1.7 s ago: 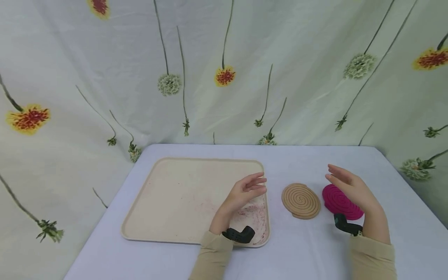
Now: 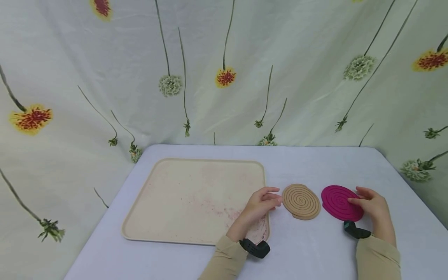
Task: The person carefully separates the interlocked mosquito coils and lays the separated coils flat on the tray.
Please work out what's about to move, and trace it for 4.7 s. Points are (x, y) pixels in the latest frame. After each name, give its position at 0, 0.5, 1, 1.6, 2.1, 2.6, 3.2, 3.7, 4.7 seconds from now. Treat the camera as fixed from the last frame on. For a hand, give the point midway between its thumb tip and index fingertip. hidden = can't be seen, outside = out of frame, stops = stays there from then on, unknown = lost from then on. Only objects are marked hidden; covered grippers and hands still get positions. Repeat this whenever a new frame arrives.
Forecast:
magenta interlocked mosquito coils: (342, 203) (342, 205) (345, 202) (337, 187) (311, 178) (288, 174) (268, 172) (266, 170) (266, 165)
left hand: (271, 195) (271, 195) (271, 195) (271, 193) (265, 186) (255, 176) (239, 168) (237, 168) (254, 169)
right hand: (344, 193) (343, 195) (345, 186) (342, 171) (319, 163) (300, 163) (281, 165) (267, 169) (262, 168)

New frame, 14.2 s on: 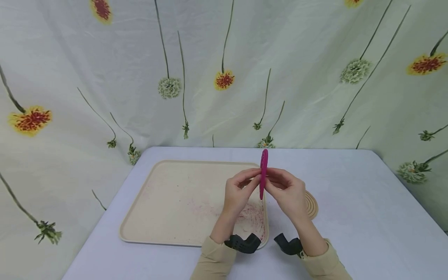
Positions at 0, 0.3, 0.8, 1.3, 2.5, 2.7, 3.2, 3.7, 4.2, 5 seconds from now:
left hand: (252, 173) (251, 173) (251, 172) (251, 172) (252, 174) (255, 176) (255, 179) stops

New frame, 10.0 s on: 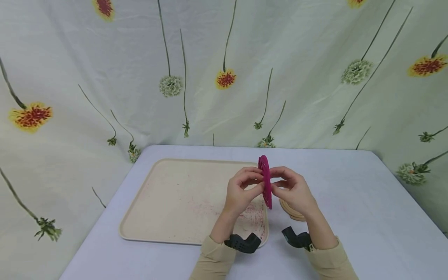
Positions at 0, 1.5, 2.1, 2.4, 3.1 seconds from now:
left hand: (255, 180) (257, 176) (256, 175) (255, 173) (249, 169)

